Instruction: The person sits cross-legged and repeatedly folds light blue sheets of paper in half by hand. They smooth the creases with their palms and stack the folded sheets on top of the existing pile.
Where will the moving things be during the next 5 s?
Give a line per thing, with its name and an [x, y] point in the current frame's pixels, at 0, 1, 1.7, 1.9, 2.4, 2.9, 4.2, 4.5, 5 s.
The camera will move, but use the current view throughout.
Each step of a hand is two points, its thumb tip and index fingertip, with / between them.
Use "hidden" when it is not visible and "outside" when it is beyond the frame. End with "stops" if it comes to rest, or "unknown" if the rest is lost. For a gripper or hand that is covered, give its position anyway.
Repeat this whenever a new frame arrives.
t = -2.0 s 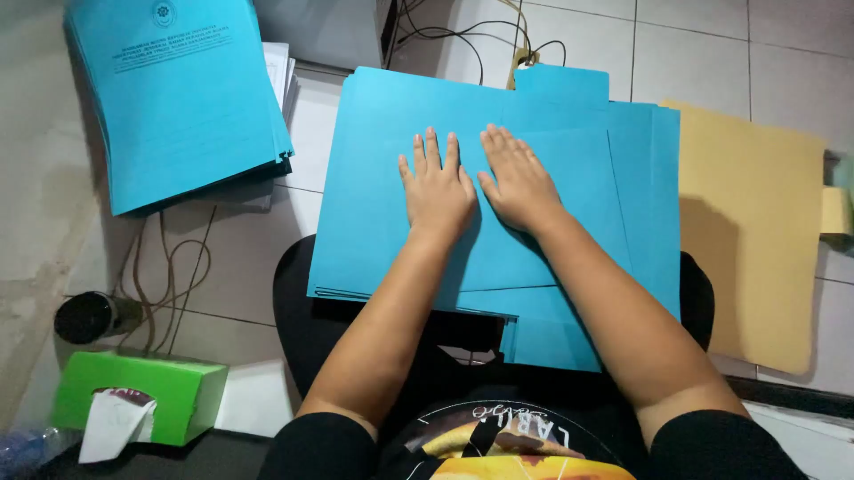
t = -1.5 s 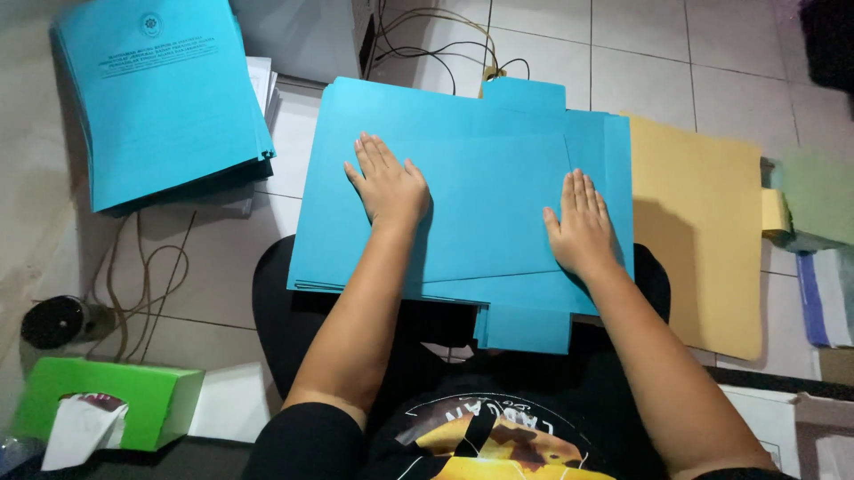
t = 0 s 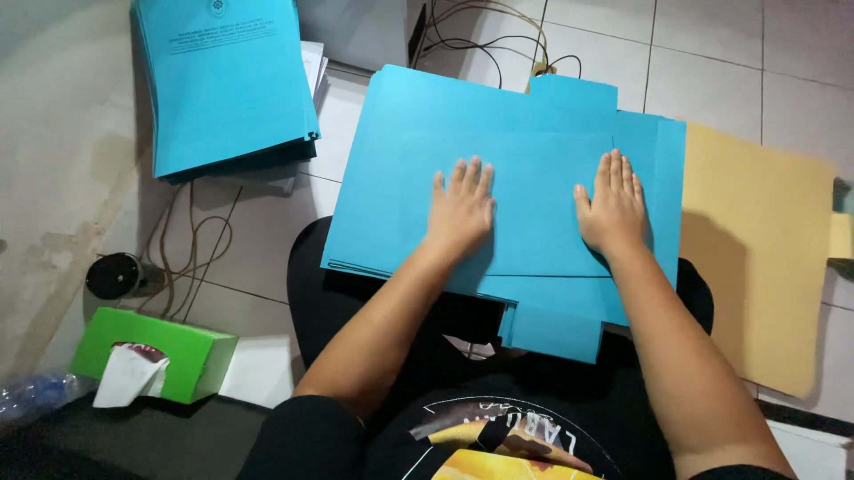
light blue paper folder: [514, 204] [514, 204] [517, 234] [507, 225] [558, 102] [317, 71] [224, 83] stops
left hand: [491, 202]/[488, 168] [443, 161]/[434, 132] [447, 339]/[465, 268] [397, 297]/[443, 266] [389, 269]/[403, 252] [321, 220]/[337, 233] [516, 319]/[528, 240] stops
right hand: [577, 189]/[606, 160] [577, 214]/[607, 186] [614, 264]/[633, 250] [691, 245]/[658, 235] [549, 251]/[557, 208] [387, 147]/[387, 109] [557, 321]/[558, 288] [551, 361]/[553, 298] [583, 284]/[585, 279]

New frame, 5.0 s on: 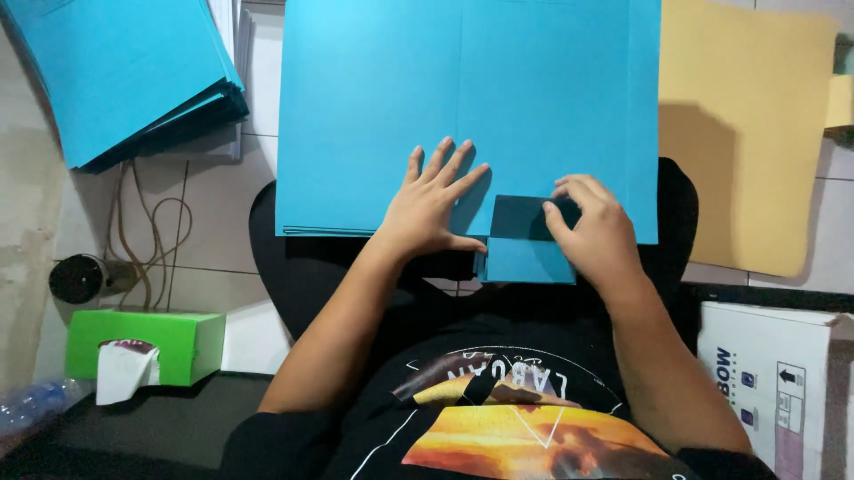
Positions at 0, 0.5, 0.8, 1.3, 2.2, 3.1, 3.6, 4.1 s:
light blue paper folder: [464, 109] [467, 120] [463, 117] [458, 117] [356, 117] stops
left hand: [485, 254]/[489, 165] [488, 203]/[484, 154] [488, 191]/[484, 147] [503, 228]/[509, 201] [405, 222]/[422, 196] [471, 234]/[495, 204] stops
right hand: [549, 206]/[551, 200] [525, 192]/[554, 145] [498, 198]/[516, 149] [516, 236]/[516, 189] [551, 193]/[568, 154] [497, 141]/[508, 94] [500, 104]/[512, 59] [498, 88]/[511, 45]

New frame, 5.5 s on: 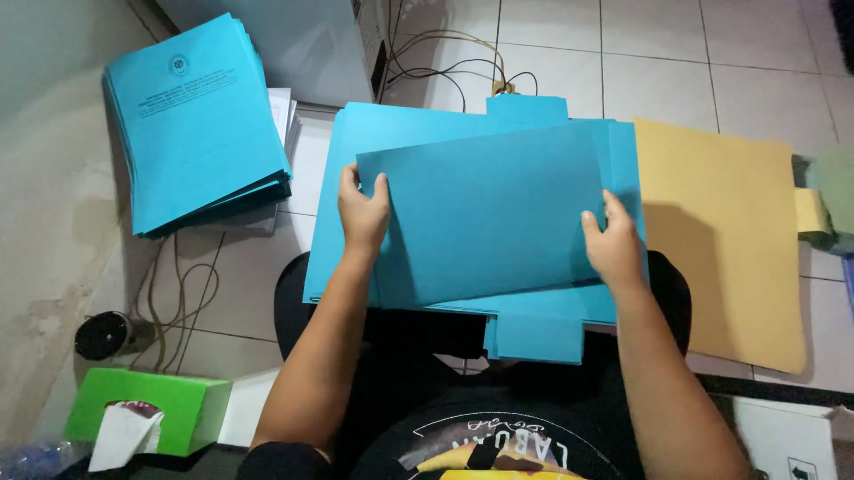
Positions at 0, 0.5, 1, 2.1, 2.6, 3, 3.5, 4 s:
light blue paper folder: [487, 213] [474, 226] [474, 228] [474, 228] [474, 228] [474, 228] [467, 257] [465, 254]
left hand: [382, 175]/[370, 166] [468, 221]/[441, 190] [423, 195]/[397, 169] [412, 190]/[383, 167] [395, 185]/[377, 160] [400, 193]/[381, 172] [387, 247]/[371, 211] [415, 318]/[440, 286]
right hand: [586, 216]/[604, 194] [554, 224]/[570, 199] [506, 197]/[527, 162] [480, 201]/[511, 164] [526, 191]/[555, 161] [562, 277]/[591, 249] [576, 274]/[585, 262] [621, 265]/[627, 262]

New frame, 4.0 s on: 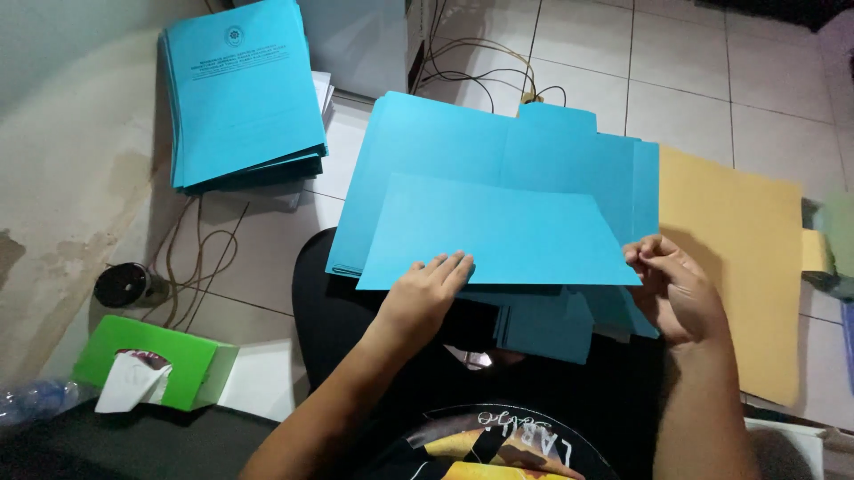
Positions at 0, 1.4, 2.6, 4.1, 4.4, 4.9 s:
light blue paper folder: [494, 236] [437, 90] [237, 110] stops
left hand: [441, 288]/[469, 261] [396, 215]/[418, 248] [508, 319]/[524, 255] [515, 291]/[526, 248] [517, 288]/[528, 246] [524, 287]/[529, 245]
right hand: [642, 260]/[650, 257] [482, 187]/[479, 159] [537, 305]/[543, 275] [569, 302]/[568, 280] [569, 293]/[566, 283] [557, 269]/[588, 237]

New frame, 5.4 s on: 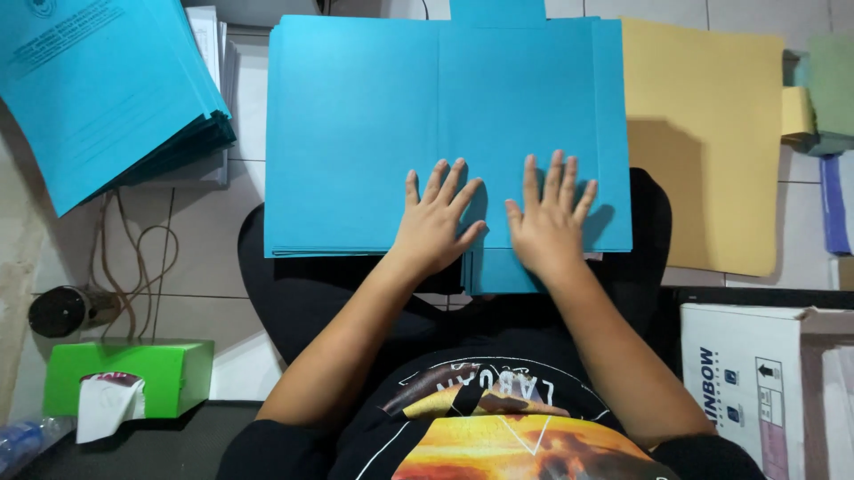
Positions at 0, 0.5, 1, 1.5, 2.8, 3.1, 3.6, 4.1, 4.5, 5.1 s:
light blue paper folder: [444, 136] [439, 138] [416, 106] [350, 128] [340, 127] [343, 128] [339, 131] [437, 192] [521, 186] [456, 156]
left hand: [483, 223]/[480, 179] [486, 240]/[506, 220] [465, 204]/[486, 186] [405, 240]/[423, 204] [462, 254]/[493, 210] [467, 248]/[493, 209] [469, 245]/[492, 200] [501, 345]/[527, 325] [385, 203]/[385, 207] [354, 133]/[343, 107]
right hand: [506, 204]/[529, 159] [516, 238]/[515, 198] [537, 222]/[500, 179] [521, 214]/[540, 173] [491, 178]/[495, 134] [482, 63]/[495, 21] [494, 159]/[493, 114] [581, 163]/[588, 142] [662, 157]/[660, 134] [553, 138]/[576, 105]

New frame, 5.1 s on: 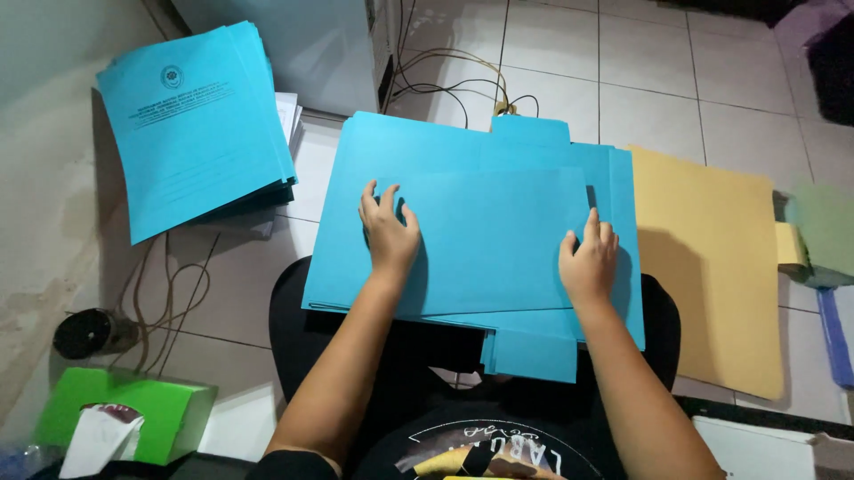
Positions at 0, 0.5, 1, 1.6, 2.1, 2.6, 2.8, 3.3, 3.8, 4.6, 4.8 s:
light blue paper folder: [487, 240] [480, 240] [480, 240] [480, 240] [480, 240] [480, 240] [480, 240] [480, 240] [480, 240] [585, 191] [572, 162]
left hand: [402, 209]/[397, 188] [458, 219]/[430, 188] [440, 207]/[421, 177] [470, 215]/[467, 185] [419, 204]/[387, 178] [437, 198]/[426, 172] [408, 195]/[384, 172] [433, 196]/[426, 170] [457, 293]/[444, 252] [400, 285]/[417, 260] [426, 293]/[436, 272]
right hand: [572, 237]/[593, 212] [531, 232]/[556, 203] [480, 206]/[495, 173] [474, 211]/[480, 178] [538, 216]/[572, 192] [481, 199]/[496, 166] [527, 192]/[558, 168] [484, 196]/[503, 166] [549, 292]/[582, 268] [706, 238]/[659, 203] [559, 247]/[556, 236]

